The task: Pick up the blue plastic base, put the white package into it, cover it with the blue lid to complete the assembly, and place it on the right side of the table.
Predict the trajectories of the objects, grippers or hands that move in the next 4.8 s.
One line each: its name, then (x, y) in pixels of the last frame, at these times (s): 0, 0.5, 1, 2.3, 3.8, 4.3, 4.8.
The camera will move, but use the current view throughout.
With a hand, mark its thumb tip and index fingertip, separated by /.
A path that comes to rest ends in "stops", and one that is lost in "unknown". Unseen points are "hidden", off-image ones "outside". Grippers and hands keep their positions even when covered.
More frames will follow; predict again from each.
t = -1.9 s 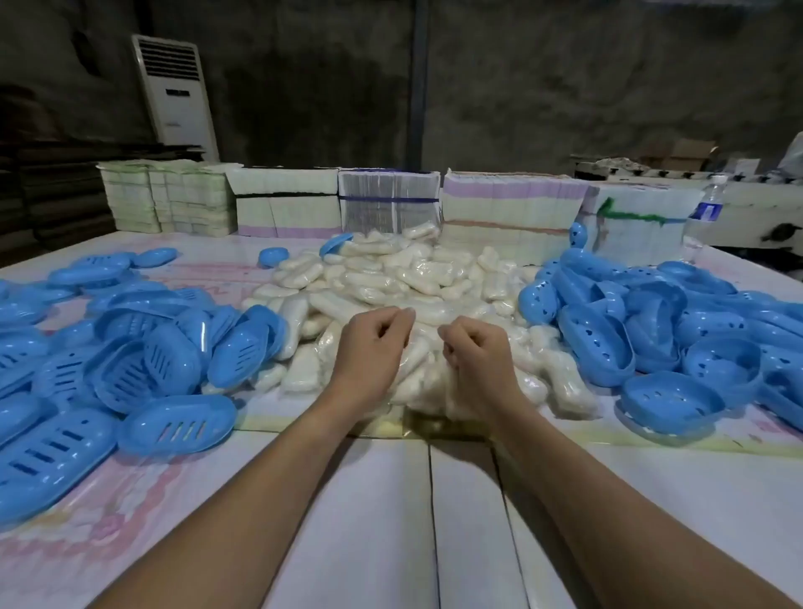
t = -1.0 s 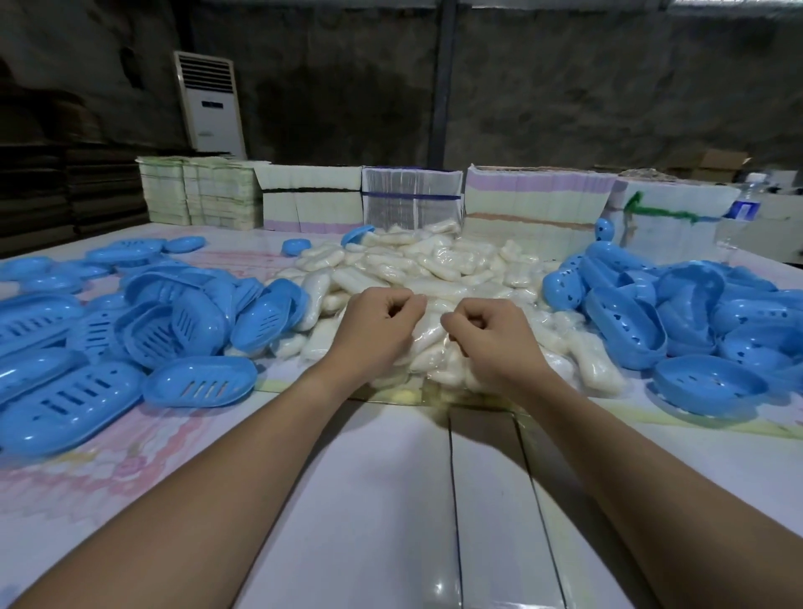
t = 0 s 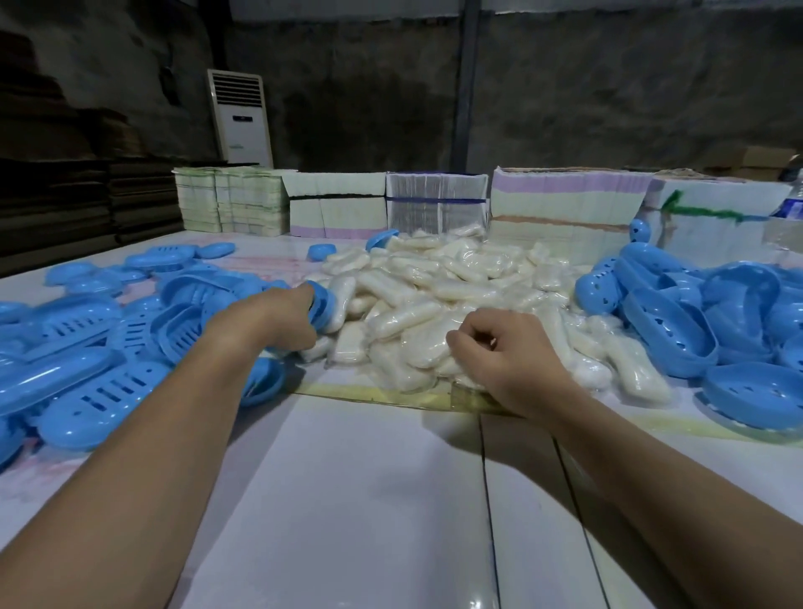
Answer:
blue slotted plastic base: (299, 314) (461, 352) (490, 414) (484, 383) stops
white wrapped soap bar: hidden hidden hidden (505, 351) (473, 370) stops
blue perforated lid: (669, 331) (669, 331) (669, 331) (669, 331) (669, 331) (669, 331) (670, 312)
left hand: (299, 336)/(302, 308) (438, 387)/(468, 358) (486, 439)/(494, 423) (483, 407)/(469, 406) (489, 401)/(483, 329) (489, 400)/(486, 345) (478, 400)/(487, 345)
right hand: (454, 334)/(474, 360) (500, 308)/(502, 327) (486, 315)/(491, 336) (521, 366)/(482, 330) (487, 384)/(485, 349) (483, 367)/(483, 357) (635, 317)/(648, 284)

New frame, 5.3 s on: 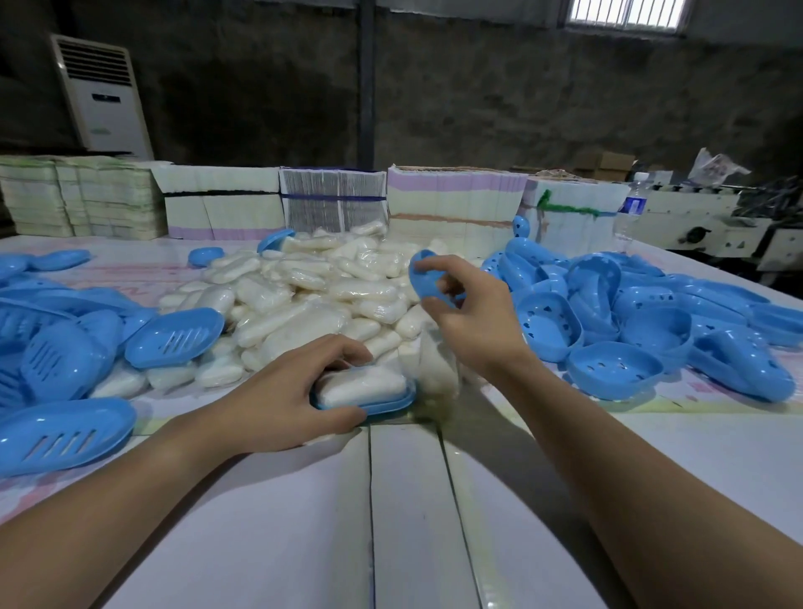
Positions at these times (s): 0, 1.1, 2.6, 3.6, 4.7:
blue slotted plastic base: (368, 401) (366, 407) (364, 341) (344, 335) hidden
blue perforated lid: (435, 284) (356, 379) (364, 336) (338, 331) hidden
left hand: (362, 409)/(371, 360) (364, 414)/(373, 350) (348, 344)/(339, 293) (339, 330)/(336, 291) unknown
right hand: (430, 299)/(416, 263) (372, 394)/(351, 340) (364, 347)/(369, 302) (342, 341)/(349, 288) unknown

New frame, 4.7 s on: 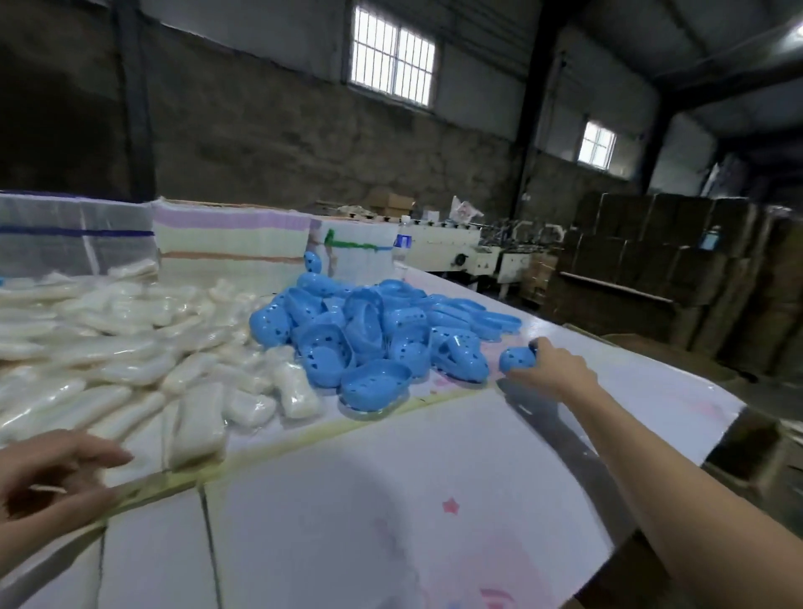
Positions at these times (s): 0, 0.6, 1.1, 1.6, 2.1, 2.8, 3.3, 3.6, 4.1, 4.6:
blue slotted plastic base: outside outside outside outside outside (20, 531) (63, 510) (60, 491) (53, 511) (76, 501)
white wrapped soap bar: (198, 423) (198, 423) (198, 423) (198, 423) (198, 423) (198, 423) (170, 417) (148, 375) (78, 461) (102, 473)

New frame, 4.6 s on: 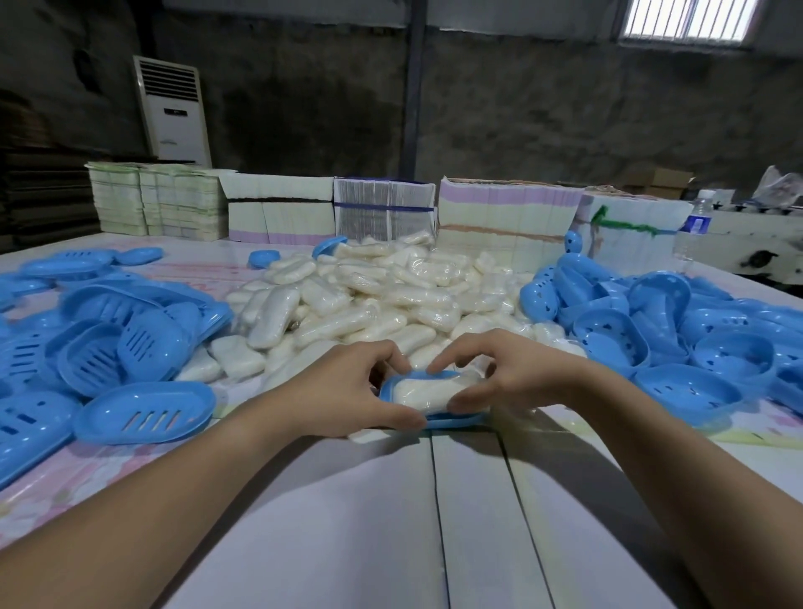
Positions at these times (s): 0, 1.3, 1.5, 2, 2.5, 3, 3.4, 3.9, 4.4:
blue slotted plastic base: (434, 408) (444, 399) (447, 400) (455, 402) (458, 400) (454, 403) (448, 407) (451, 406) (451, 388)
white wrapped soap bar: (434, 393) (442, 388) (444, 389) (449, 391) (456, 387) (458, 392) hidden hidden hidden
blue perforated lid: (610, 342) (610, 342) (609, 323) (617, 319) (448, 309) (441, 354) (449, 381) (452, 383) (452, 372)
left hand: (428, 420)/(415, 383) (433, 406)/(423, 377) (435, 406)/(424, 382) (431, 410)/(429, 381) (454, 392)/(432, 323) (433, 407)/(425, 346) (429, 405)/(425, 347) (428, 398)/(430, 348) (427, 396)/(427, 361)
right hand: (446, 403)/(426, 377) (541, 312)/(541, 303) (579, 329)/(584, 327) (591, 316)/(587, 328) (461, 309)/(460, 306) (460, 357)/(451, 281) (450, 392)/(439, 352) (461, 419)/(433, 352) (459, 411)/(438, 361)

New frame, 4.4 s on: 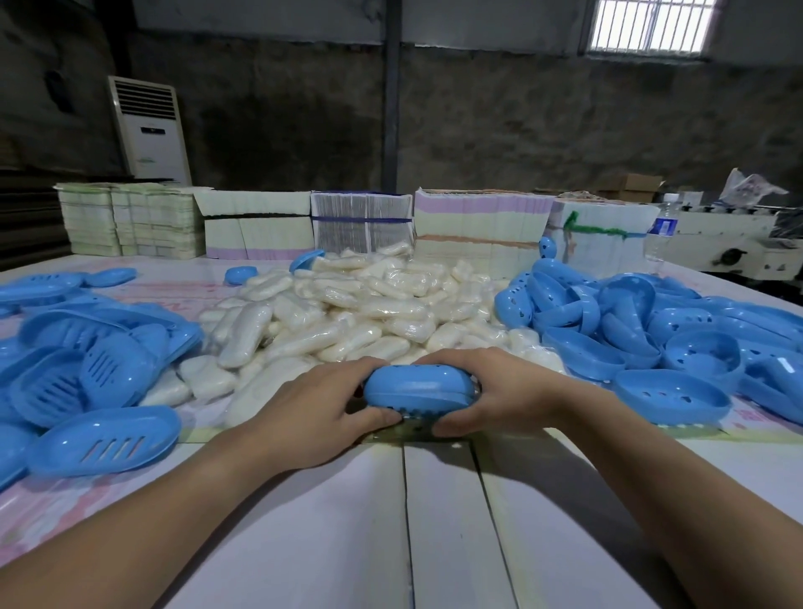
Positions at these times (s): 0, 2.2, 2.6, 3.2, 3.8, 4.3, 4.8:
blue slotted plastic base: (420, 399) hidden hidden outside hidden hidden hidden
blue perforated lid: (420, 383) hidden hidden outside hidden hidden hidden

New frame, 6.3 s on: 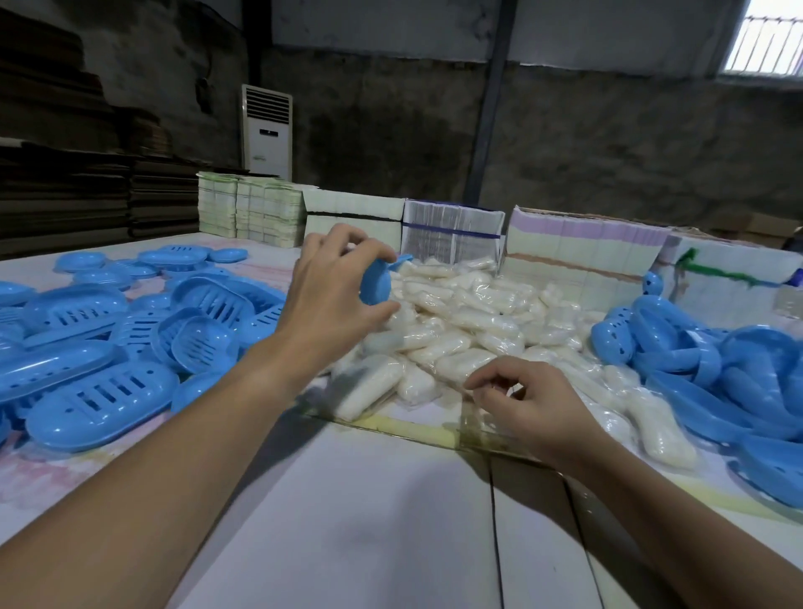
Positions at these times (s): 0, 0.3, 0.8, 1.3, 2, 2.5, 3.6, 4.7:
blue slotted plastic base: (369, 276) (463, 372) (500, 435) (508, 435) (503, 429) (498, 434) (499, 434) (519, 431)
white wrapped soap bar: (609, 424) (588, 414) (559, 400) (551, 403) (517, 365) (488, 415) (492, 420) (499, 421)
blue perforated lid: (696, 407) (696, 407) (696, 407) (696, 407) (696, 407) (696, 407) (696, 407) (577, 360)
left hand: (397, 304)/(393, 257) (499, 384)/(473, 345) (494, 458)/(497, 412) (493, 458)/(500, 404) (501, 455)/(490, 378) (498, 454)/(487, 379) (497, 451)/(486, 399) (504, 461)/(496, 386)
right hand: (479, 391)/(463, 387) (534, 356)/(517, 353) (554, 395)/(554, 362) (533, 408)/(530, 365) (523, 330)/(524, 318) (504, 427)/(517, 408) (561, 361)/(555, 358) (561, 346)/(565, 302)

